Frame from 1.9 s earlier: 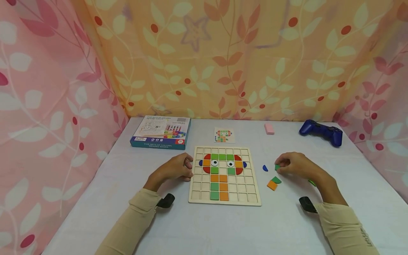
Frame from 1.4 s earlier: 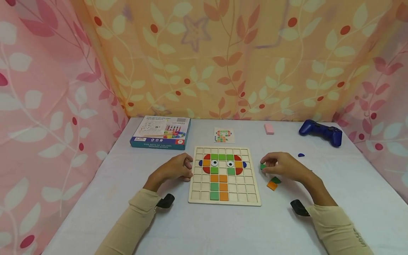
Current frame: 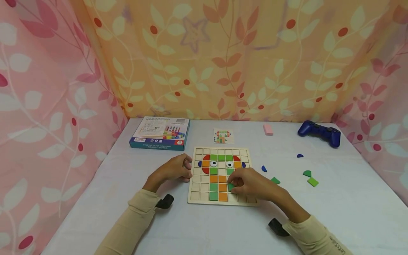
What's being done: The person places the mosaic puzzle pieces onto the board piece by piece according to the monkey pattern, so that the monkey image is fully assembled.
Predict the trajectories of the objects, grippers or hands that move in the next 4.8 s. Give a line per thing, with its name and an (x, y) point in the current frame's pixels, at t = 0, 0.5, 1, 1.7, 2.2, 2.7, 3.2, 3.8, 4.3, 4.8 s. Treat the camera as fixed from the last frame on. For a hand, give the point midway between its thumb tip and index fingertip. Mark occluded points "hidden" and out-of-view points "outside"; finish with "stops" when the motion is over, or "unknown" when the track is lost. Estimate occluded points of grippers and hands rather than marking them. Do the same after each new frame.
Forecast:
light green square tile: (312, 182) (312, 182) (312, 182) (312, 182) (312, 182) (312, 182) (318, 184) (301, 180) (263, 179) (234, 180)
right hand: (229, 189) (230, 190) (236, 183) (261, 180) (287, 180) (308, 183) (317, 185) (300, 183) (262, 182) (232, 182)

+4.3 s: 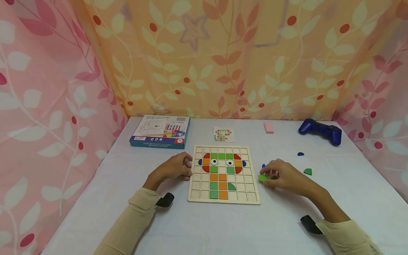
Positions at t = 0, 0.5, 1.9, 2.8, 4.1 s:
light green square tile: (263, 178) (234, 178) (205, 185) stops
right hand: (262, 180) (232, 181) (201, 188) (229, 175) (299, 174)

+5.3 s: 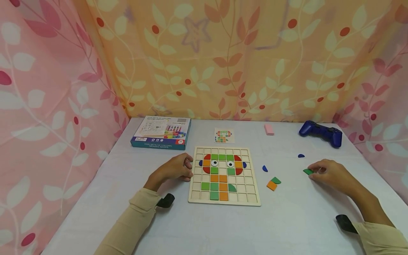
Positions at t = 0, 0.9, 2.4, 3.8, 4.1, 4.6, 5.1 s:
green quarter-circle tile: (308, 171) (272, 168) (213, 175) (206, 178) stops
right hand: (310, 175) (272, 170) (211, 178) (205, 180) (214, 177) (242, 178) (261, 182)

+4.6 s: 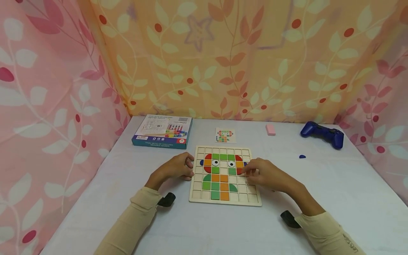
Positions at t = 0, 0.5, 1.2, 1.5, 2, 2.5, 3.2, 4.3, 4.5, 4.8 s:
orange square tile: hidden hidden (274, 188) (274, 189) (271, 187) (249, 184) (221, 186) (206, 194) stops
right hand: (244, 179) (262, 183) (273, 191) (274, 191) (269, 190) (247, 187) (218, 189) (204, 197) (205, 197) (214, 192)

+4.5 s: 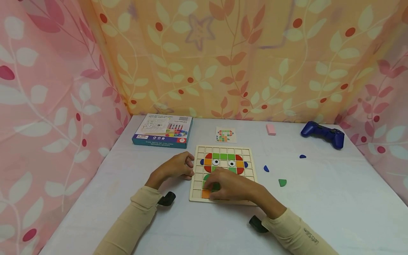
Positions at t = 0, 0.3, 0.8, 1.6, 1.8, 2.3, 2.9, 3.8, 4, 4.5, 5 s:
green quarter-circle tile: (282, 183) (282, 183) (283, 183) (284, 183) (285, 184) (287, 185) (270, 182) (229, 185) (220, 186) (204, 190) (197, 191)
right hand: (205, 196) (214, 192) (246, 183) (277, 185) (281, 185) (285, 187) (268, 184) (225, 188) (217, 190) (200, 195) (194, 196)

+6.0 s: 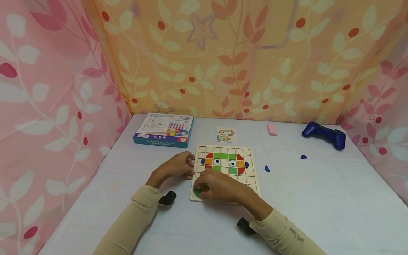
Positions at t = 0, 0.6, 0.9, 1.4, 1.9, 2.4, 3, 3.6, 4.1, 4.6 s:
right hand: (195, 195) (195, 196) (195, 195) (195, 196) (215, 170) (256, 148) (293, 150) (305, 158) (303, 158) (298, 158)

